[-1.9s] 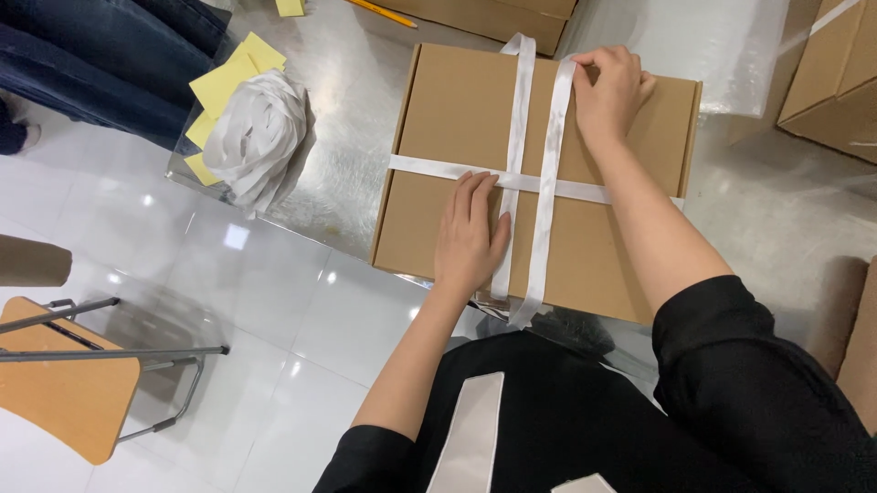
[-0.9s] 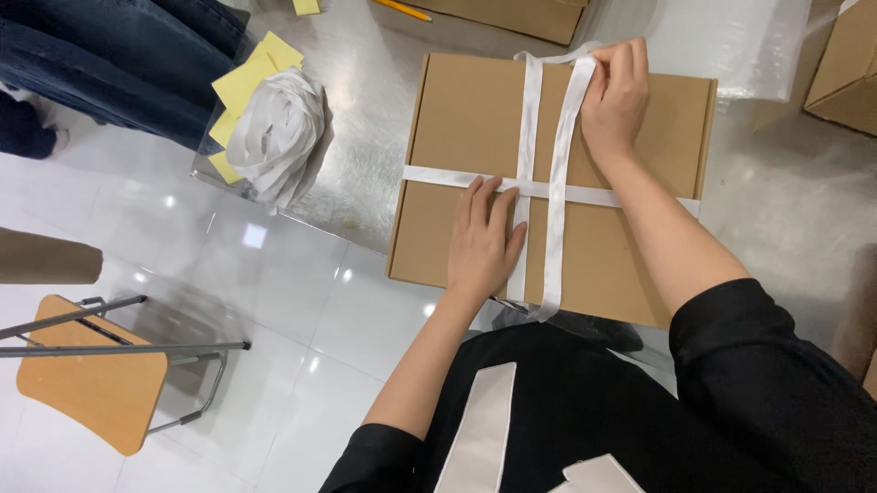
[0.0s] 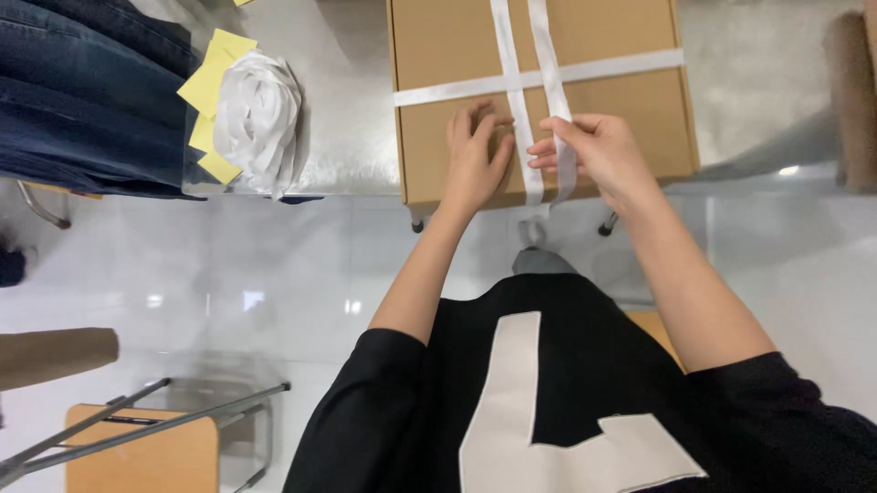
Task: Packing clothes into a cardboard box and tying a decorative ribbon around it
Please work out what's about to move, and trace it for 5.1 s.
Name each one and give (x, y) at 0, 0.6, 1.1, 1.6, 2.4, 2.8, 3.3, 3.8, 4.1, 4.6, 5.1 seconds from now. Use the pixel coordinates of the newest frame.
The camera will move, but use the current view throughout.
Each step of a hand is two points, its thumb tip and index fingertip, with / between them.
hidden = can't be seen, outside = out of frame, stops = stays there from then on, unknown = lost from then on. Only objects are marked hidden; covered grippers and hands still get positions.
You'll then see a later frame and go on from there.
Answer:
white ribbon strip: (551, 77) (550, 145) (556, 105) (562, 83) (566, 5) (557, 26) (547, 33) (541, 39) (543, 42) (540, 45) (552, 66)
left hand: (507, 137)/(510, 122) (524, 193)/(527, 184) (568, 188)/(568, 181) (548, 47)/(560, 70) outside/(567, 1) (561, 18)/outside (531, 45)/(527, 24) (511, 53)/(546, 38) (516, 60)/(539, 42) (520, 75)/(539, 59) (553, 104)/(543, 86)
right hand: (545, 122)/(538, 133) (549, 241)/(547, 253) (558, 288)/(561, 290) (648, 104)/(611, 107) outside outside outside outside outside outside (547, 38)/(546, 35)

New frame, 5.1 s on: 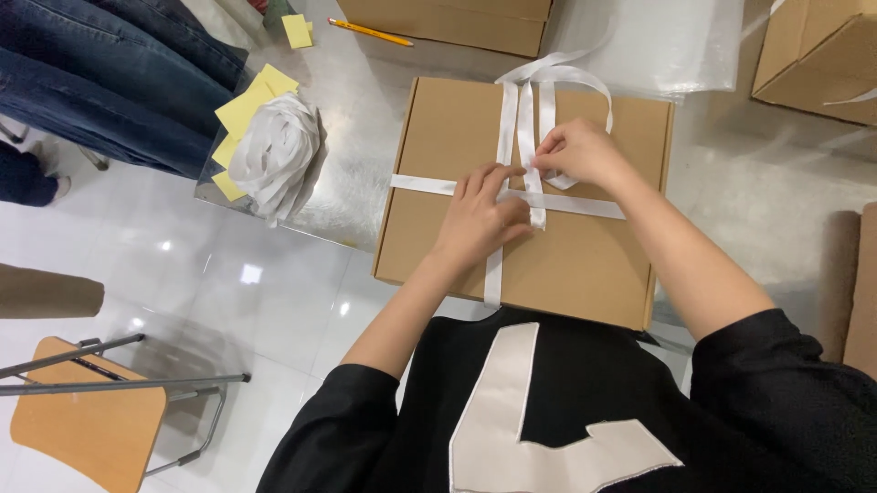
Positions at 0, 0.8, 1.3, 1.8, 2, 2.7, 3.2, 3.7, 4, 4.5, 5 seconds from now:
white ribbon strip: (534, 196) (521, 211) (515, 240) (509, 244) (503, 246) (517, 202) (508, 207) (518, 198) stops
left hand: (526, 230)/(520, 213) (494, 250)/(497, 248) (503, 340)/(503, 339) (498, 366)/(498, 353) (487, 366)/(484, 338) (435, 306)/(447, 293) (471, 299)/(479, 278) (488, 252)/(492, 236) (480, 212)/(480, 199) (507, 202)/(500, 206) (525, 218)/(507, 220)
right hand: (537, 170)/(538, 166) (516, 274)/(512, 264) (476, 440)/(473, 451) (477, 446)/(483, 454) (490, 405)/(504, 393) (493, 239)/(503, 242) (492, 272)/(501, 273) (494, 235)/(507, 237) (532, 119)/(539, 115) (508, 69)/(513, 75) (523, 57)/(529, 73)

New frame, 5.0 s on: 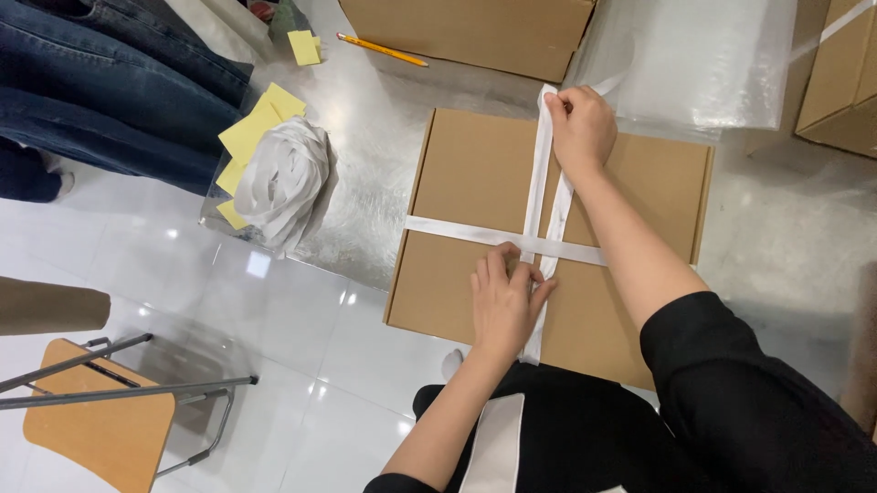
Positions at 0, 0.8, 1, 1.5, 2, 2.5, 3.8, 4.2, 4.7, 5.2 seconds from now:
white ribbon strip: (545, 248) (549, 242) (552, 242) (548, 239) (543, 253) (543, 250) (534, 250) (525, 258) stops
left hand: (551, 279)/(531, 281) (559, 277)/(540, 269) (553, 275)/(543, 267) (543, 270)/(534, 261) (500, 266)/(530, 242) (508, 255)/(528, 238) (504, 254)/(523, 237) (486, 290)/(480, 277) (344, 270)/(343, 251) (482, 268)/(474, 248)
right hand: (551, 95)/(556, 112) (575, 87)/(576, 92) (587, 88)/(586, 95) (603, 79)/(602, 98) (740, 183)/(733, 196) (773, 417)/(813, 408) (564, 296)/(531, 250) (559, 291)/(528, 256) (557, 295)/(528, 258) (560, 299)/(530, 261)

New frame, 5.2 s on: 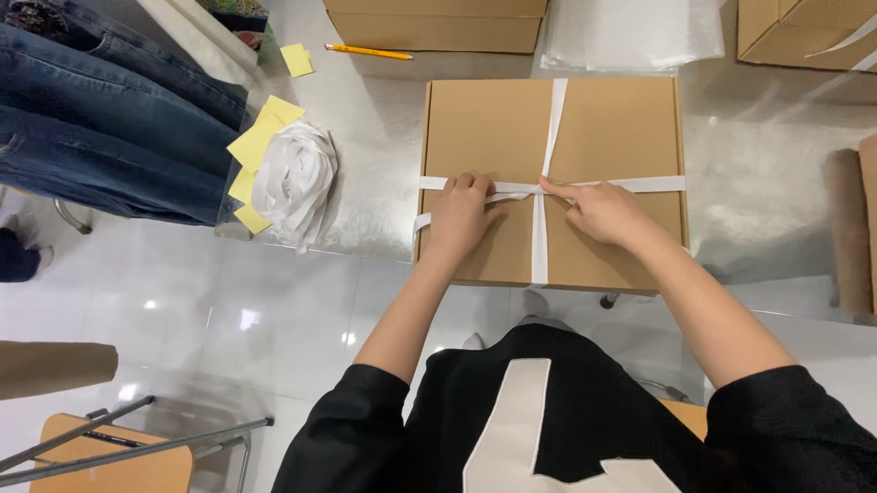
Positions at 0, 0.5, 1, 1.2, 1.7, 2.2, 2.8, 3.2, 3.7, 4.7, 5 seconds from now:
white ribbon strip: (539, 189) (541, 187) (543, 183) (543, 181) (547, 172) (551, 146) (551, 167) (556, 149) (558, 155) (571, 154) (567, 154)
left hand: (499, 213)/(488, 196) (499, 213)/(489, 199) (499, 216)/(490, 200) (481, 209)/(487, 205) (479, 176)/(485, 185) (503, 89)/(515, 95) (520, 138)/(523, 148) (544, 138)/(558, 141) (552, 149)/(570, 138) (585, 133)/(591, 144) (560, 129)/(570, 147)
right hand: (577, 213)/(542, 190) (577, 205)/(544, 185) (583, 204)/(551, 185) (584, 203)/(551, 185) (594, 200)/(581, 185) (632, 153)/(622, 178) (580, 145)/(573, 164) (566, 147)/(554, 151) (565, 147)/(551, 147) (585, 170)/(595, 151) (574, 169)/(579, 141)

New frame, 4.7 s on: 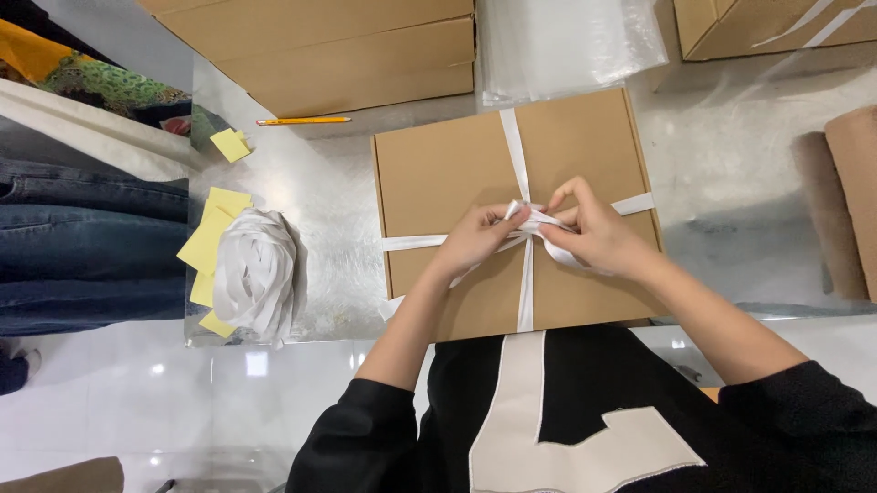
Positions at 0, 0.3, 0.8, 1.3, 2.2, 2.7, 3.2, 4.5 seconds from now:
left hand: (538, 207)/(548, 215) (513, 194)/(528, 209) (542, 213)/(536, 241) (536, 234)/(544, 222) (530, 217)/(557, 179) (522, 225)/(548, 183) (518, 221)/(528, 214) (412, 223)/(410, 227)
right hand: (548, 232)/(554, 208) (536, 238)/(535, 206) (553, 229)/(545, 238) (567, 200)/(559, 186) (555, 206)/(549, 199) (547, 207)/(544, 204) (547, 205)/(545, 207) (641, 209)/(640, 210)

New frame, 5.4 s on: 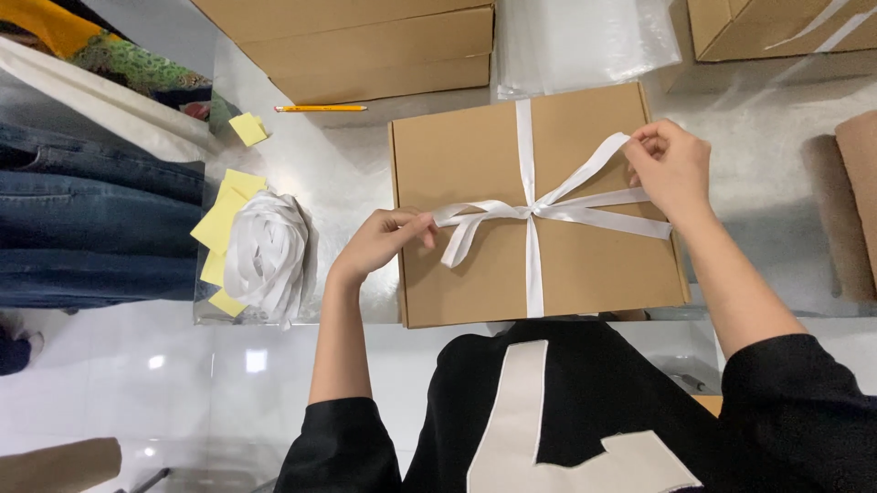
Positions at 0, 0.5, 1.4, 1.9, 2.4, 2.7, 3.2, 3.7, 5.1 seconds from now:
yellow pencil: (321, 108) (321, 108) (321, 108) (321, 108) (321, 108) (321, 108) (321, 108) (321, 108) (287, 144)
left hand: (433, 216)/(431, 253) (481, 218)/(481, 204) (485, 243)/(479, 222) (479, 189)/(486, 183) (409, 158)/(407, 151) (423, 188)/(424, 189) (418, 230)/(401, 212) (364, 276)/(339, 264) (221, 232)/(212, 234)
right hand: (632, 148)/(630, 149) (606, 163)/(603, 152) (571, 226)/(570, 219) (545, 267)/(540, 261) (594, 182)/(594, 157) (603, 164)/(597, 150) (617, 189)/(615, 164) (431, 235)/(414, 208) (302, 166)/(309, 164)

